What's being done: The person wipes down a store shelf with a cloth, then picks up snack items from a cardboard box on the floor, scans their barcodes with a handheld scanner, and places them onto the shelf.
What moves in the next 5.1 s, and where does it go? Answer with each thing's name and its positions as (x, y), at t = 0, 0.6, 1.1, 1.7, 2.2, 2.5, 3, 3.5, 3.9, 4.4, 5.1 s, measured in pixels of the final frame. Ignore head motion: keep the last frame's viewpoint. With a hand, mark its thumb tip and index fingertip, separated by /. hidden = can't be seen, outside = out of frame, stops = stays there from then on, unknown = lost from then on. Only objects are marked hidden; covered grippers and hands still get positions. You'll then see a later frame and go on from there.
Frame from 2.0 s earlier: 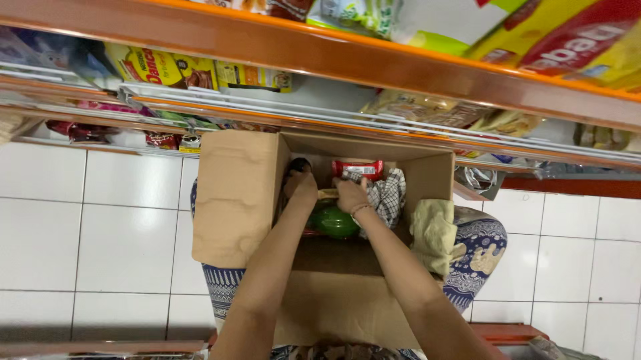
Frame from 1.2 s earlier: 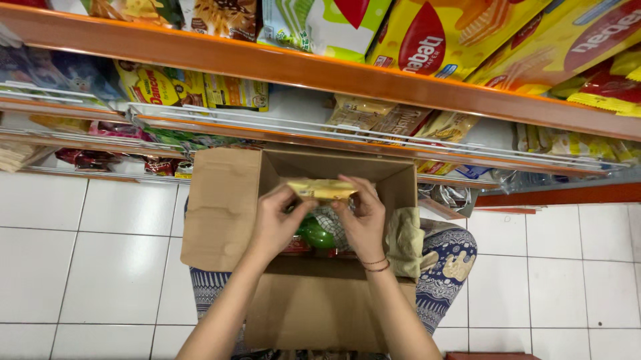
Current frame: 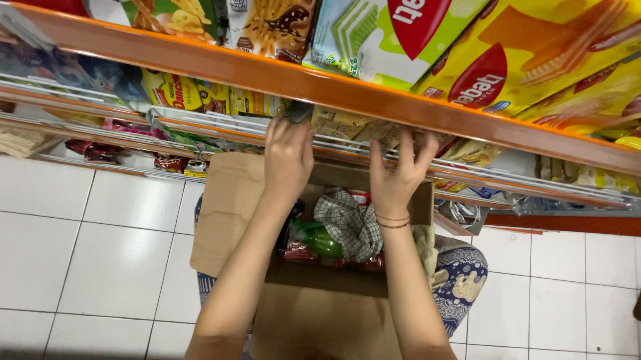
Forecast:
pale yellow snack packet: (337, 123) (346, 141) stops
red Twister snack packet: (363, 262) (363, 262) (363, 262) (363, 262) (368, 257) (371, 256) (413, 240) (437, 246) (520, 225) (574, 205) (566, 175)
black and white checkered cloth: (349, 223) (349, 223) (375, 234) (325, 218) (330, 210) stops
left hand: (307, 132)/(310, 127) (318, 149)/(304, 121) (368, 236)/(375, 214) (346, 233)/(347, 231) (360, 254)/(371, 241) (360, 260)/(360, 250) (386, 244)/(385, 229) (399, 249)/(397, 225) (443, 226)/(452, 202) (489, 198)/(503, 181) (493, 193)/(508, 166)
right hand: (373, 142)/(400, 123) (381, 153)/(407, 133) (420, 222)/(435, 208) (428, 241)/(436, 228) (422, 232)/(431, 218) (418, 233)/(427, 220) (401, 245)/(415, 223) (421, 234)/(429, 222) (464, 221)/(479, 212) (520, 199)/(536, 191) (524, 179)/(534, 172)

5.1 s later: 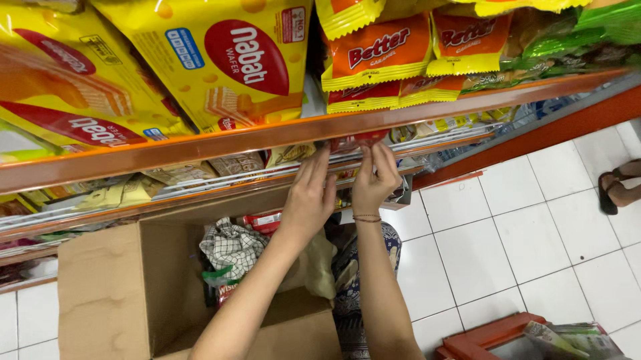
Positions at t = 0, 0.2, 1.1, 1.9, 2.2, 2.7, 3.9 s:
red Twister snack packet: (358, 141) (344, 143) (336, 148) stops
left hand: (332, 178)/(326, 148) (319, 178)/(312, 149) (289, 212)/(283, 182) (278, 242)/(279, 238) (282, 237)/(283, 236) (267, 245)/(272, 236) (249, 258)/(246, 257)
right hand: (367, 147)/(370, 138) (370, 144)/(370, 131) (342, 156)/(347, 152) (288, 231)/(289, 226) (292, 231)/(291, 226) (296, 236)/(298, 227) (283, 259)/(272, 243)

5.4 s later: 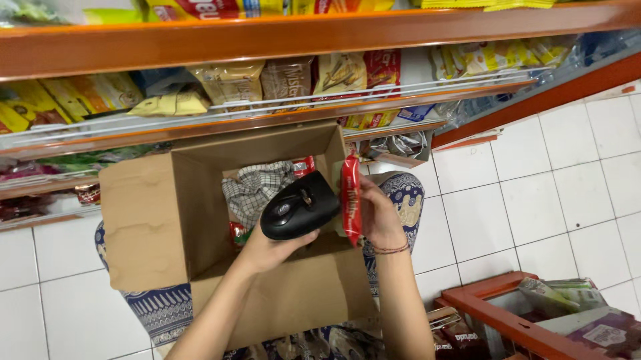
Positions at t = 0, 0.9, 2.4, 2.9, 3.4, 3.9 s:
red Twister snack packet: (351, 197) (411, 83) (337, 94) stops
red Twister snack packet: (303, 166) (303, 166) (303, 166) (303, 166) (290, 165) (281, 172)
black handheld barcode scanner: (299, 206) (333, 164) (247, 176) (254, 181) (258, 185) (265, 187)
left hand: (313, 237)/(308, 215) (355, 182)/(345, 146) (263, 188)/(256, 179) (259, 193)/(255, 194) (261, 196)/(258, 197) (270, 200)/(266, 197)
right hand: (360, 188)/(344, 168) (415, 85)/(423, 80) (310, 139)/(306, 130) (279, 205)/(280, 194) (312, 175)/(311, 159) (297, 195)/(307, 172)

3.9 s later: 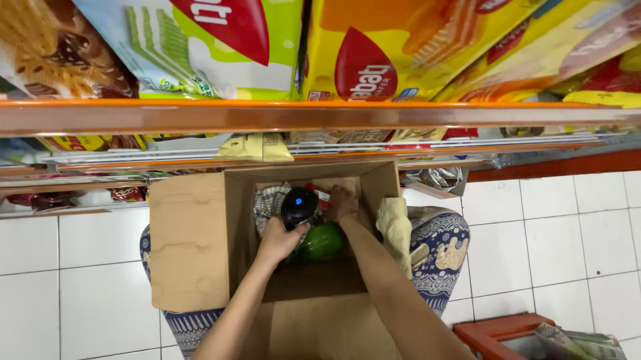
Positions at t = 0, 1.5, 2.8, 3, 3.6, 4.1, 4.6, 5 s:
red Twister snack packet: (319, 196) (350, 243) (250, 204) (252, 186) (236, 137) (240, 124) (249, 127) (249, 127)
black handheld barcode scanner: (298, 207) (340, 310) (267, 236) (265, 234) (244, 190) (245, 178) (256, 181) (242, 220)
black and white checkered cloth: (269, 206) (269, 206) (269, 206) (269, 206) (269, 206) (269, 206) (269, 206) (276, 229)
left hand: (307, 225)/(301, 220) (348, 332)/(338, 305) (261, 263)/(264, 211) (263, 246)/(260, 202) (244, 212)/(229, 151) (245, 201)/(231, 144) (257, 200)/(249, 161) (267, 232)/(258, 225)
right hand: (326, 216)/(338, 193) (361, 254)/(377, 216) (274, 201)/(263, 178) (278, 185)/(280, 159) (282, 148)/(280, 132) (281, 135)/(283, 126) (289, 146)/(296, 140) (277, 217)/(271, 197)

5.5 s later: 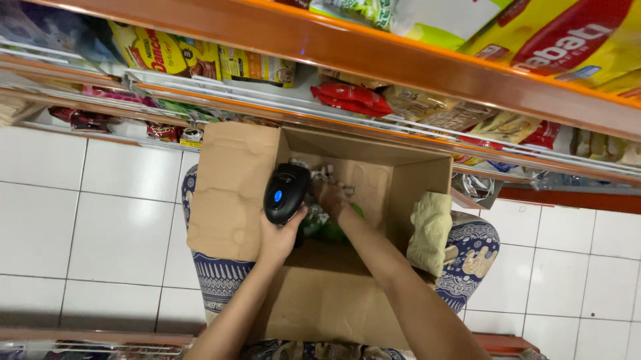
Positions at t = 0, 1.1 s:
black and white checkered cloth: (324, 192) (354, 183)
right hand: (313, 194)/(310, 182) (290, 210)/(288, 203)

